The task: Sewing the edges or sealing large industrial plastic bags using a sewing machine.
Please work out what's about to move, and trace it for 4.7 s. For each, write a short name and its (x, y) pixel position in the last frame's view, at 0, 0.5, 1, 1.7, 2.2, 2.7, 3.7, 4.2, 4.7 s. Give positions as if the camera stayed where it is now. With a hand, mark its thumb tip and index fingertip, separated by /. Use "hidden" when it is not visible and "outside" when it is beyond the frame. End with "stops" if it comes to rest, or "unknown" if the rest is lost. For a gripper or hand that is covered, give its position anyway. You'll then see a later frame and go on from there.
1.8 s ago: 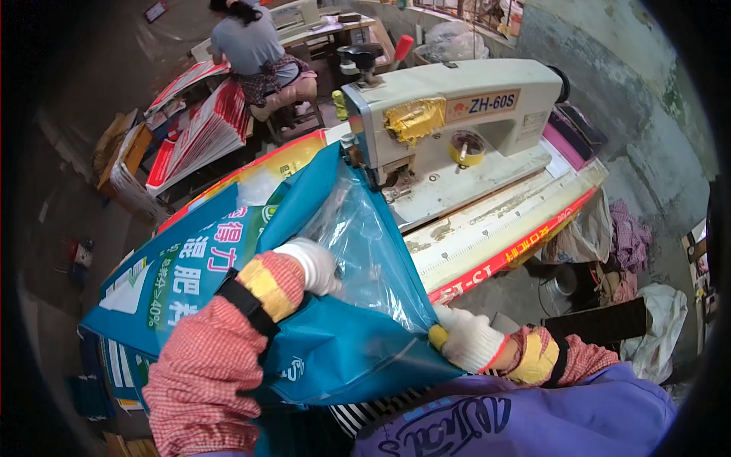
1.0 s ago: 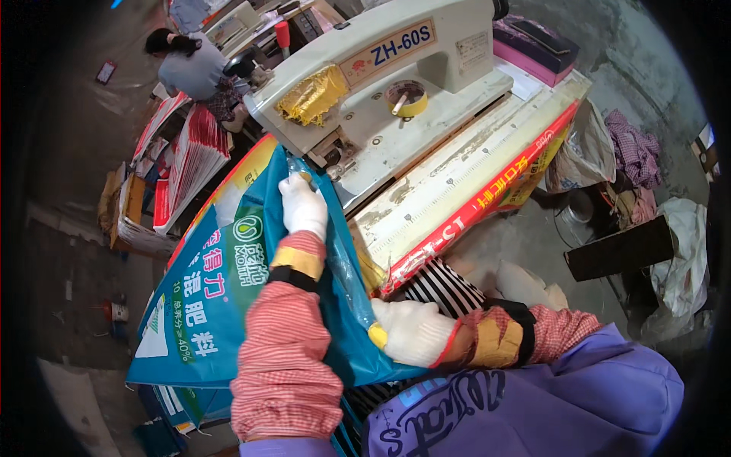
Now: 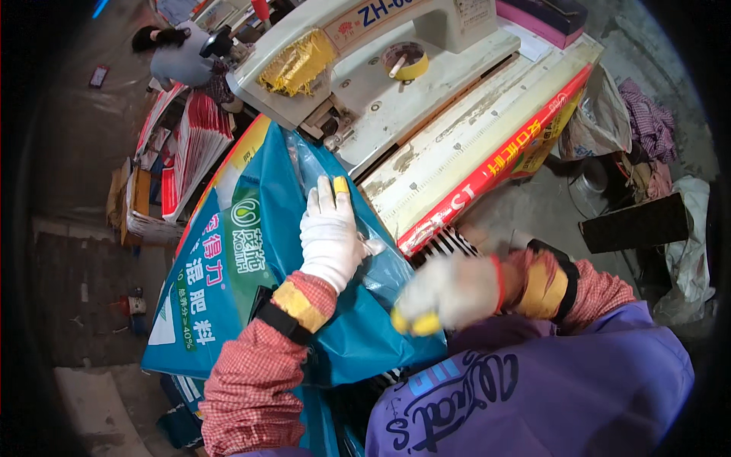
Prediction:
teal plastic sack with clear liner: (260, 268) (262, 261) (247, 196) (252, 195) (270, 217) (253, 214) (191, 234) (211, 209) (219, 290)
left hand: (370, 249)/(332, 185) (362, 267)/(356, 223) (389, 273)/(337, 266) (351, 298)/(336, 262) (416, 331)/(407, 326) (397, 307)/(390, 310) (112, 327)/(88, 310) (180, 335)/(170, 322) (199, 364)/(192, 354)
right hand: (412, 313)/(403, 310) (372, 246)/(380, 226) (340, 198)/(347, 194) (347, 197)/(339, 165) (372, 245)/(373, 241) (344, 202)/(347, 199) (297, 216)/(288, 209) (282, 229)/(288, 208) (371, 300)/(358, 289)

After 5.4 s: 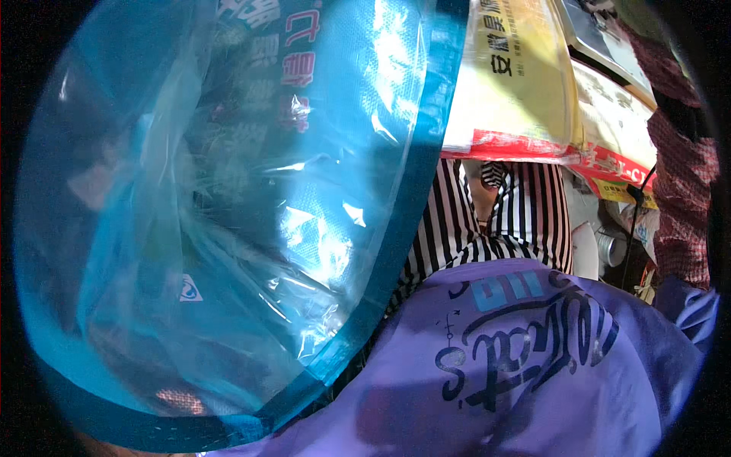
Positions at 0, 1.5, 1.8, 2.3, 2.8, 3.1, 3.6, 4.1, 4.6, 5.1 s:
teal plastic sack with clear liner: (228, 217) (256, 98) outside hidden hidden outside outside outside outside outside
left hand: (148, 169)/(151, 155) (135, 285)/(136, 258) unknown
right hand: (492, 77)/outside (263, 319)/(235, 262) (290, 121)/(279, 95) outside (511, 49)/(503, 73) (519, 48)/(500, 62) (529, 115)/(537, 113) (531, 118)/(556, 78) (501, 159)/(510, 140) (574, 132)/(567, 114)

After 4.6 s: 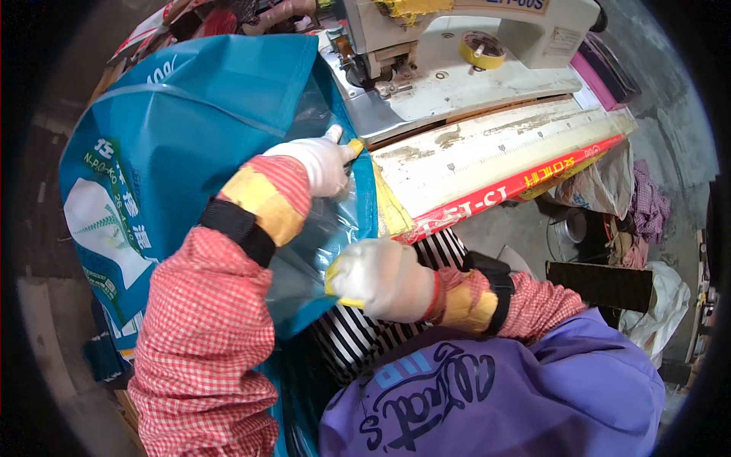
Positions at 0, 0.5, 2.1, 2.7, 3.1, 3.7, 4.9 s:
teal plastic sack with clear liner: (188, 154) (201, 177) (212, 180) (207, 178) (205, 190) (207, 186) (218, 156)
left hand: (346, 183)/(354, 149) (352, 224)/(359, 152) (358, 225)/(370, 155) (359, 228)/(363, 151) (364, 229)/(365, 154) (370, 228)/(368, 155) (334, 124)/(351, 109)
right hand: (343, 296)/(345, 278) (395, 238)/(382, 228) (412, 213)/(391, 204) (399, 211)/(395, 204) (398, 214)/(393, 207) (394, 203)/(387, 162) (392, 183)/(385, 188)

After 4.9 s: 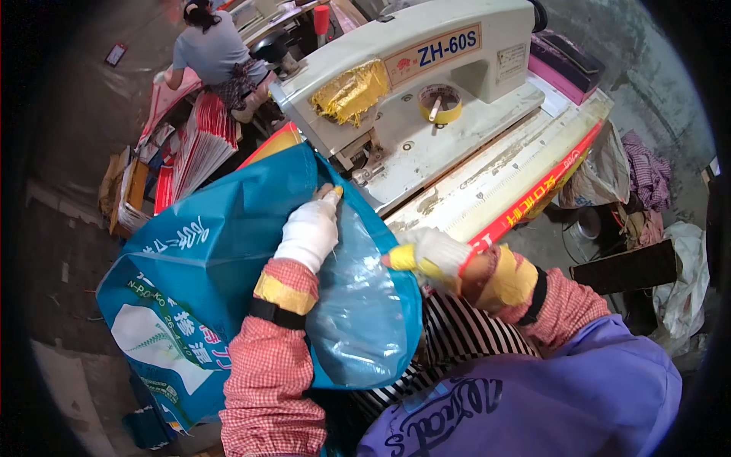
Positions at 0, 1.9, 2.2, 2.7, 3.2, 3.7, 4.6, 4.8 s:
teal plastic sack with clear liner: (234, 263) (205, 221) (199, 227) (218, 339) (218, 346) (215, 347) (207, 336) (213, 328)
left hand: (324, 214)/(337, 195) (332, 204)/(333, 206) (292, 252)/(286, 253) outside outside outside (290, 321)/(259, 284) (282, 296)/(266, 283)
right hand: (380, 261)/(377, 264) (358, 226)/(366, 231) (373, 241)/(368, 233) (316, 261)/(297, 263) (311, 303)/(289, 287) (362, 297)/(346, 297) (363, 344)/(345, 339) (354, 345)/(343, 331)

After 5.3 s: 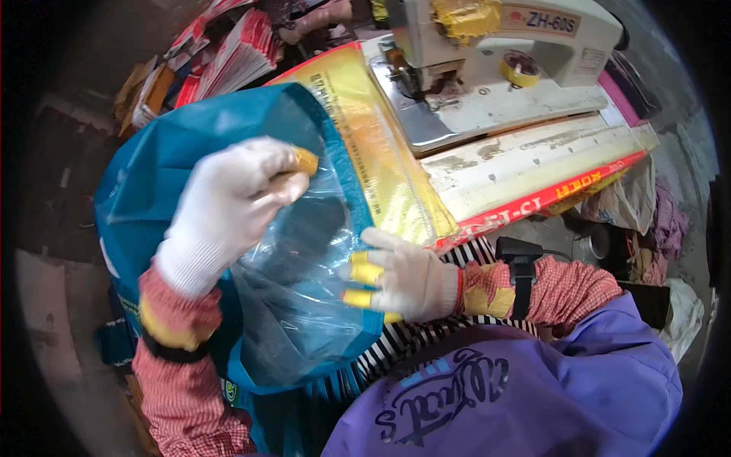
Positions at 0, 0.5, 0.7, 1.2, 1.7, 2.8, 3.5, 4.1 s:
teal plastic sack with clear liner: (234, 268) (117, 204) (203, 173) (240, 246) (168, 383) outside (255, 416) (225, 405)
teal plastic sack with clear liner: hidden (228, 311) (228, 311) (228, 311) (228, 311) (228, 311) (228, 311) (212, 230)
left hand: (283, 182)/(285, 170) (196, 339)/(145, 287) (175, 308)/(171, 286) (143, 325)/(139, 320) (260, 403)/(257, 398) (229, 450)/(237, 448) (342, 435)/(351, 444) (296, 254)/(281, 232)
right hand: (373, 300)/(354, 298) (312, 119)/(328, 133) (382, 130)/(376, 112) (370, 405)/(346, 391) (340, 195)/(315, 171) (315, 245)/(295, 229) (321, 302)/(330, 295) (353, 334)/(344, 329)

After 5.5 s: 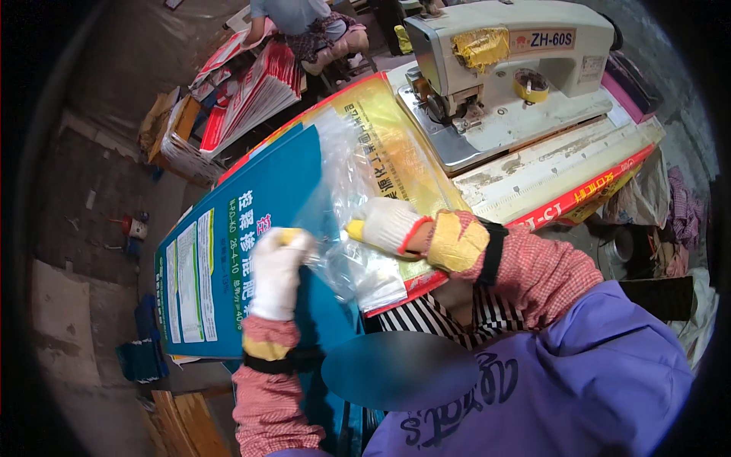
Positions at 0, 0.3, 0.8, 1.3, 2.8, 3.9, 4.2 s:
teal plastic sack with clear liner: (240, 251) (240, 239) (236, 268) (243, 281) (291, 266) (362, 286) (374, 287)
left hand: (299, 238)/(299, 240) (231, 258)/(229, 260) (170, 306)/(168, 309) (354, 345)/(354, 342) (285, 27)/(283, 29) (392, 121)/(407, 108) (408, 122)/(417, 114)
right hand: (353, 231)/(363, 227) (336, 225)/(328, 215) (298, 156)/(294, 167) (273, 203)/(287, 203) (449, 246)/(453, 213) (523, 259)/(515, 242) (532, 273)/(523, 261)

